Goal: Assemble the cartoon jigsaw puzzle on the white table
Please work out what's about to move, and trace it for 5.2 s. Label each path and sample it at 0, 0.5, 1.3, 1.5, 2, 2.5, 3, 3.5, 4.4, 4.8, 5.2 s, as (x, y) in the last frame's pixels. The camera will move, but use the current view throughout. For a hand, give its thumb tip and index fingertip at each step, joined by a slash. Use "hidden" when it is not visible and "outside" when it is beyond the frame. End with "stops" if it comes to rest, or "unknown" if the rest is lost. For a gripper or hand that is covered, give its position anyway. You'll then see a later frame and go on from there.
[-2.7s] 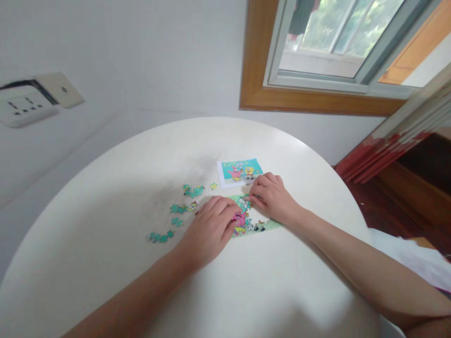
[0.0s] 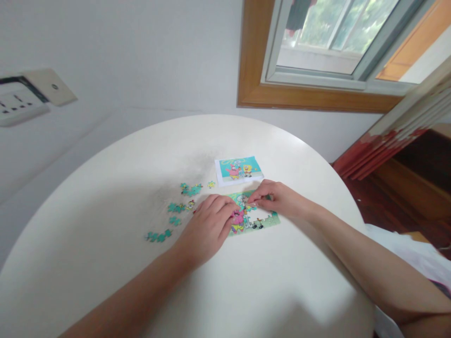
teal patterned jigsaw piece: (249, 204) (251, 202) (249, 207) (248, 208) (247, 211) (247, 213) (255, 211) (253, 212) (249, 207) (245, 212) (243, 211)
right hand: (255, 202)/(248, 205) (259, 199)/(251, 202) (257, 204)/(248, 209) (256, 205)/(246, 210) (252, 212)/(246, 214) (252, 214)/(248, 216) (258, 212)/(256, 212) (259, 213)/(252, 215) (252, 208)/(252, 206) (249, 214)/(249, 217) (249, 217)/(246, 220)

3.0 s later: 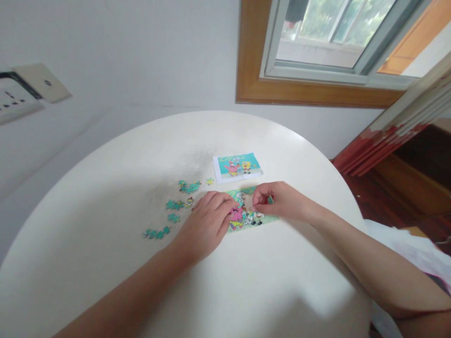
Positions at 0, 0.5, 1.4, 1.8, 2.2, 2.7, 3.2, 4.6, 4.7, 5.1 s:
teal patterned jigsaw piece: (253, 207) (251, 208) (248, 203) (243, 208) (242, 206) (248, 210) stops
left hand: (231, 214)/(239, 208) (232, 214)/(239, 209) (236, 212)/(238, 208) (235, 205)/(238, 208) (239, 209)/(240, 213) (239, 220)/(242, 217) (240, 221)/(242, 217) (240, 221)/(247, 219) stops
right hand: (256, 209)/(254, 209) (257, 209)/(251, 211) (250, 204)/(250, 203) (247, 211)/(247, 213) (247, 214)/(244, 216) (253, 208)/(251, 211) (254, 212)/(256, 214) (255, 212)/(250, 214) stops

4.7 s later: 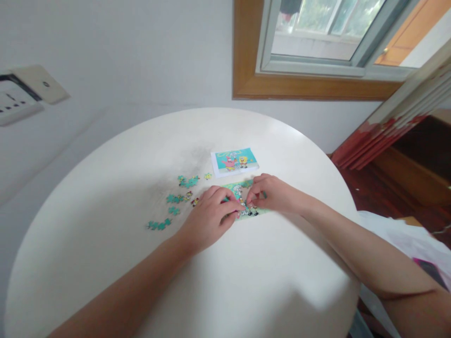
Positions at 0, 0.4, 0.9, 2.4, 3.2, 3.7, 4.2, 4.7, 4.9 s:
turquoise jigsaw piece: (152, 225) (152, 225) (152, 225) (152, 225) (152, 225) (152, 230) (159, 221) (182, 203) (184, 204)
left hand: (236, 212)/(245, 211) (236, 212)/(244, 210) (237, 212)/(244, 212) (164, 197)/(168, 194) (156, 216)/(162, 206) (136, 235)/(148, 228) (148, 227)/(155, 222) (175, 209)/(183, 205) (178, 210)/(186, 205)
right hand: (253, 203)/(247, 205) (254, 201)/(248, 204) (255, 206)/(250, 211) (258, 177)/(251, 179) (257, 180)/(250, 183) (257, 180)/(251, 183) (257, 181)/(251, 183) (249, 183)/(242, 182) (221, 201)/(214, 203)

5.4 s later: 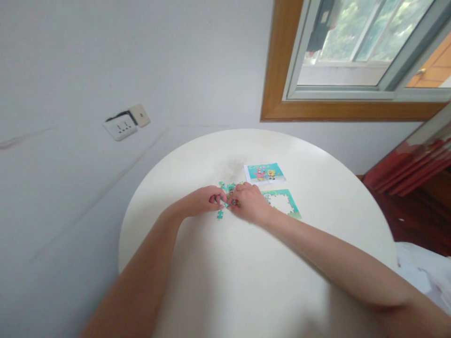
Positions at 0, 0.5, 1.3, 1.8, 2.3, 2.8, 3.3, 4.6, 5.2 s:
turquoise jigsaw piece: (226, 205) (227, 203) (271, 194) stops
left hand: (222, 207)/(224, 204) (222, 205)/(223, 205) (262, 210)/(270, 201) stops
right hand: (231, 205)/(228, 205) (232, 205)/(228, 205) (274, 199)/(270, 192) (273, 201)/(270, 194) (276, 200)/(272, 194) (276, 198)/(272, 194) (280, 197)/(270, 196) stops

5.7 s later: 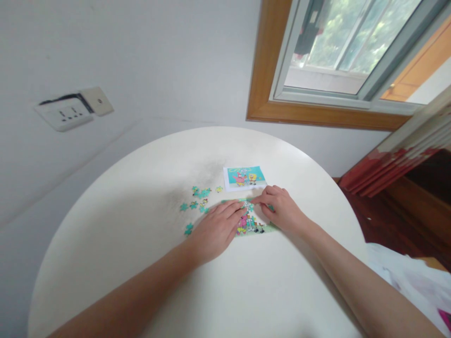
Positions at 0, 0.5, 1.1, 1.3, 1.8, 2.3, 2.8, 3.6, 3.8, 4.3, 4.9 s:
left hand: (239, 224)/(249, 213) (239, 224)/(249, 213) (238, 224)/(248, 214) (238, 224)/(248, 213) (239, 223)/(249, 213) (239, 224)/(248, 214) (239, 222)/(248, 213) (188, 188)/(189, 189) (183, 203)/(184, 200) (181, 209)/(184, 207) (183, 207)/(191, 200)

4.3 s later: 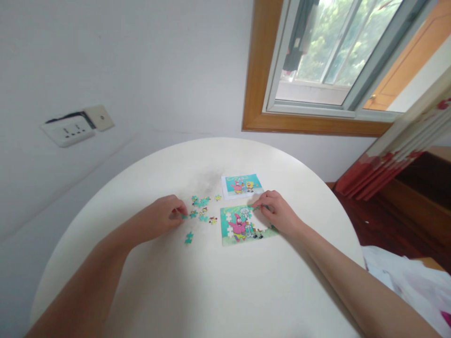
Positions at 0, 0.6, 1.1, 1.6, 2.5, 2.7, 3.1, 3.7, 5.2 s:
left hand: (182, 219)/(185, 217) (185, 217)/(191, 209) (185, 215)/(191, 210) (183, 211)/(191, 207) (193, 208)/(196, 203) (190, 204)/(193, 198) (188, 205)/(189, 203) (194, 207)/(201, 204) (183, 210)/(188, 209)
right hand: (263, 207)/(253, 208) (262, 208)/(251, 207) (241, 212)/(232, 209) (216, 199)/(209, 196) (209, 201)/(203, 197) (215, 193)/(208, 193) (213, 200)/(207, 197) (210, 201)/(204, 200) (196, 228)/(190, 225)

